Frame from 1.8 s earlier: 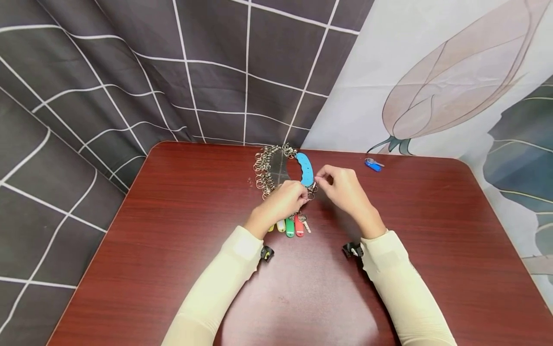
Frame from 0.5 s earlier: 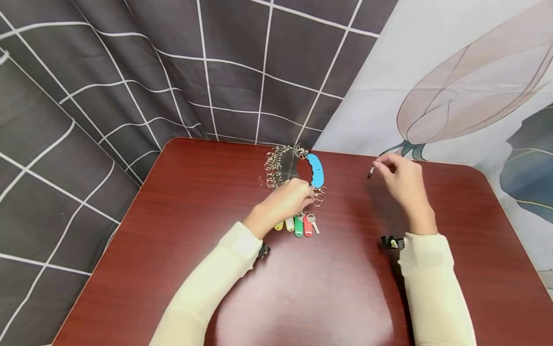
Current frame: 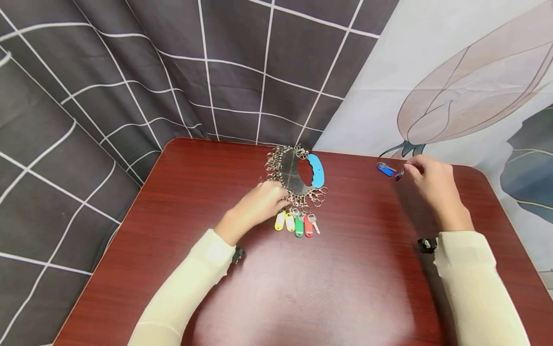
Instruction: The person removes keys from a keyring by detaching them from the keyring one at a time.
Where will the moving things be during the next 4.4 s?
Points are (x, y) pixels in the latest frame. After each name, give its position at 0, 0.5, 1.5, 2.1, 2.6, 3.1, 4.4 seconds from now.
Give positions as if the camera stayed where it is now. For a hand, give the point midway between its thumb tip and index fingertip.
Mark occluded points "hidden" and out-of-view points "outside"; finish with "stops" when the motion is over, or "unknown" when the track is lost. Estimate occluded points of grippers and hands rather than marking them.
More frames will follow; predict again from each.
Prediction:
black key tag with white label: (400, 175) (412, 179) hidden (394, 180) stops
key with red tag: (309, 226) (309, 226) (309, 226) (309, 226) (309, 226) (309, 226) (314, 213)
left hand: (290, 203) (267, 206) (275, 209) (281, 206) (293, 205) (299, 204) (311, 205)
right hand: (413, 165) (425, 171) (392, 170) (358, 180) (319, 207) (317, 214) (318, 200)

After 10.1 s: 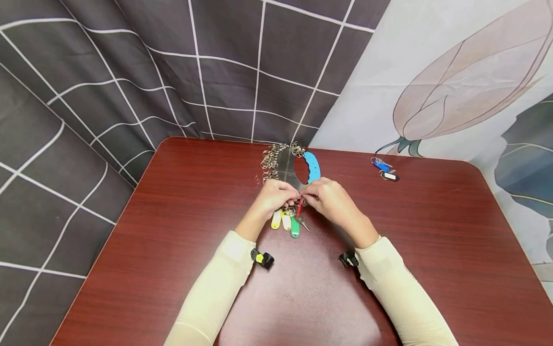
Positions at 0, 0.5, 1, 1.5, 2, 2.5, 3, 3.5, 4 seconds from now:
right hand: (305, 195) (306, 196) (309, 191) (310, 192) (309, 192) (308, 193) (308, 193) (310, 192) (315, 188)

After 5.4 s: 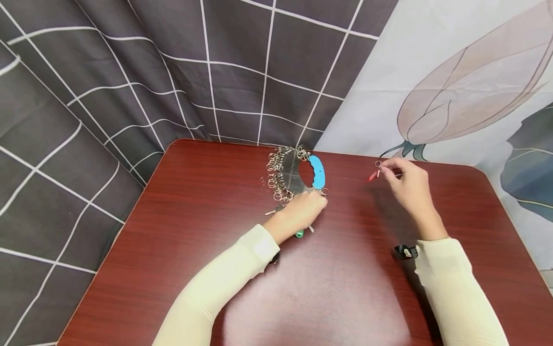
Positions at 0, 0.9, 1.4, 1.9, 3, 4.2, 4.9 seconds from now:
key with red tag: (374, 175) (423, 182) hidden hidden (401, 186) stops
key with green tag: (300, 234) (300, 234) (300, 234) (300, 234) (300, 234) (308, 216) (307, 207)
left hand: (324, 208) (284, 194) (268, 202) (275, 204) (291, 203) (307, 207) (306, 202)
right hand: (387, 166) (440, 172) (429, 182) (398, 184) (313, 211) (315, 204) (316, 196)

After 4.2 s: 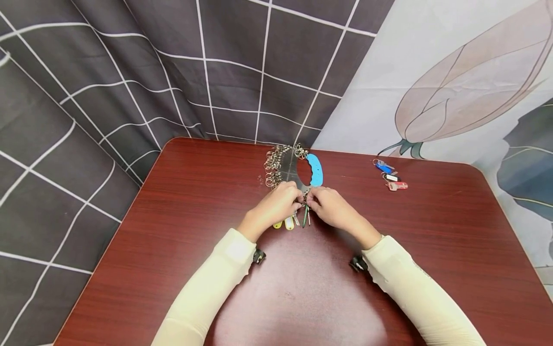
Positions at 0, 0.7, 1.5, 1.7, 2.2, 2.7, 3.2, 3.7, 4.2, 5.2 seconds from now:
key with green tag: (306, 215) (304, 206) (303, 202) (304, 201) (305, 202) (309, 204) (311, 202) (313, 202) (308, 201) (308, 200)
right hand: (313, 203) (313, 194) (311, 190) stops

